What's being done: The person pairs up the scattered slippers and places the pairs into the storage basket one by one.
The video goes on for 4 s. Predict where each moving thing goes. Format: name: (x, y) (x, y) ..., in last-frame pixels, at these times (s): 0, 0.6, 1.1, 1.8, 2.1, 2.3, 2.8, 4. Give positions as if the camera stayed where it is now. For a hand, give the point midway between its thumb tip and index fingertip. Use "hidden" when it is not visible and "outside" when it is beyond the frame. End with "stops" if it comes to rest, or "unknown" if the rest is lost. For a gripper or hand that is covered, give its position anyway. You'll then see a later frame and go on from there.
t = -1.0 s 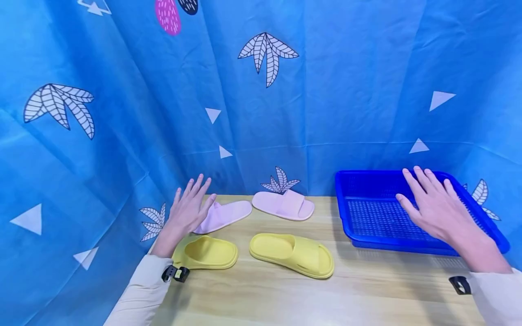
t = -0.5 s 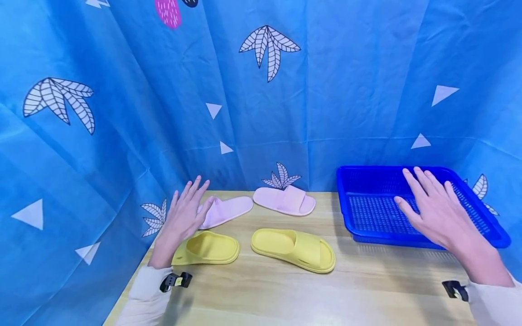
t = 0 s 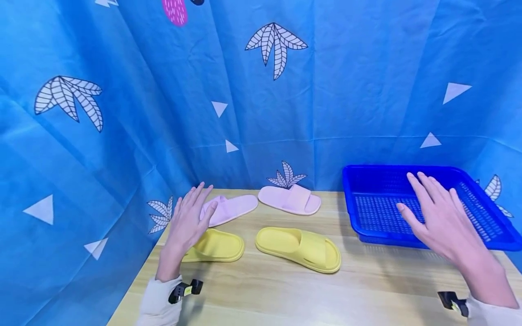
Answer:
left hand: (210, 196) (204, 205) (200, 218) (199, 229) (199, 232) (200, 234) (200, 238) (200, 245)
right hand: (404, 190) (391, 192) (366, 201) (334, 215) (325, 221) (321, 224) (311, 231) (299, 247)

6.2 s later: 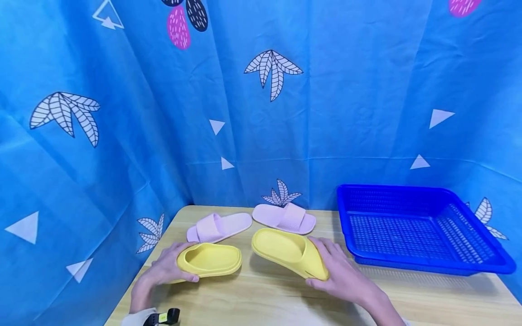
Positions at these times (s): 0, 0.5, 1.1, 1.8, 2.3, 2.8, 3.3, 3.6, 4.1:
yellow slipper: (204, 261) (208, 245) (223, 226) (240, 217) (249, 217) (256, 219) (260, 220) (261, 220) (264, 223)
yellow slipper: (294, 254) (310, 241) (333, 232) (354, 229) (360, 229) (362, 228) (360, 229) (356, 233) (348, 236)
left hand: (193, 262) (197, 246) (214, 226) (227, 218) (237, 218) (243, 219) (247, 221) (249, 221) (252, 224)
right hand: (304, 261) (320, 248) (346, 240) (366, 238) (373, 238) (376, 237) (375, 237) (370, 240) (364, 243)

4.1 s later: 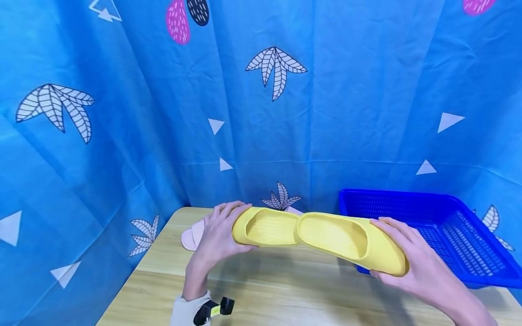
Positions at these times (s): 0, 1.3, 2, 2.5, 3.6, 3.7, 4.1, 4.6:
yellow slipper: (263, 227) (269, 229) (271, 232) (270, 232) (272, 234) (271, 233) (270, 234) (274, 236)
yellow slipper: (353, 242) (340, 243) (334, 247) (333, 248) (328, 247) stops
left hand: (251, 228) (259, 230) (266, 232) (268, 233) (276, 236) (275, 236) (276, 237) (281, 238)
right hand: (370, 250) (358, 251) (353, 255) (352, 255) (345, 255) stops

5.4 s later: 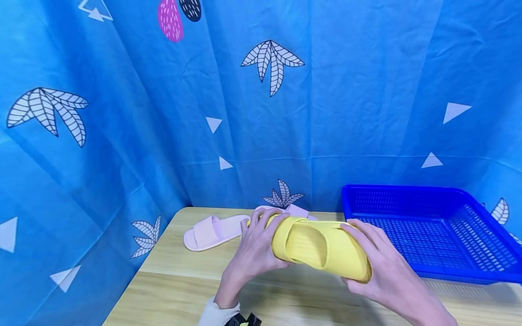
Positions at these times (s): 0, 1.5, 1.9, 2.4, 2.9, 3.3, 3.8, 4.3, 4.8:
yellow slipper: (283, 238) (291, 242) (291, 242) (294, 242) (291, 240) (290, 240) (292, 241) (295, 242) (299, 242)
yellow slipper: (329, 247) (326, 249) (329, 248) (334, 246) (331, 243) (329, 242) (331, 244) (334, 246) (339, 245)
left hand: (290, 240) (296, 244) (296, 244) (297, 245) (293, 242) (292, 242) (295, 242) (297, 244) (301, 245)
right hand: (340, 254) (334, 254) (337, 253) (348, 249) (383, 244) (409, 253) (428, 261) (439, 266) (439, 269)

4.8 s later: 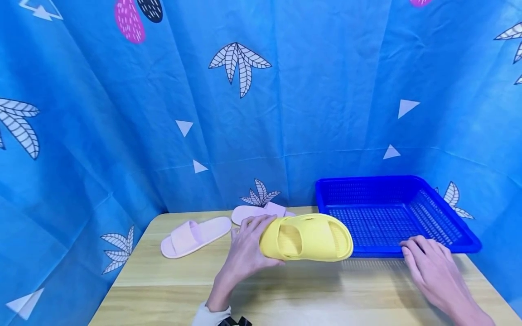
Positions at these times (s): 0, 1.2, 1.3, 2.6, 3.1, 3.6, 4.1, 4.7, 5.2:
yellow slipper: (276, 238) (302, 222) (304, 220) (362, 203) (365, 218) (368, 227) (369, 231) (364, 237) (359, 240)
yellow slipper: (313, 237) (338, 214) (341, 213) (395, 200) (400, 219) (404, 228) (406, 231) stops
left hand: (278, 241) (301, 222) (303, 220) (357, 204) (363, 217) (366, 229) (365, 234) (362, 229) (348, 228)

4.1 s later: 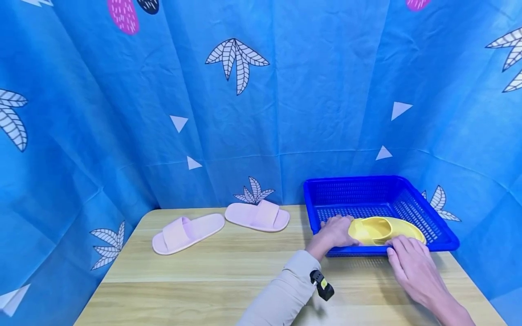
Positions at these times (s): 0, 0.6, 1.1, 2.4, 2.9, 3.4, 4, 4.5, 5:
yellow slipper: (361, 231) (358, 236) (351, 238) stops
left hand: (357, 233) (354, 228) (340, 228) (293, 228) (263, 222) (236, 216) (201, 222) (186, 227) (184, 228)
right hand: (387, 250) (387, 252) (389, 250) (366, 234) (335, 225) (310, 221) (286, 220) (272, 219) (263, 217)

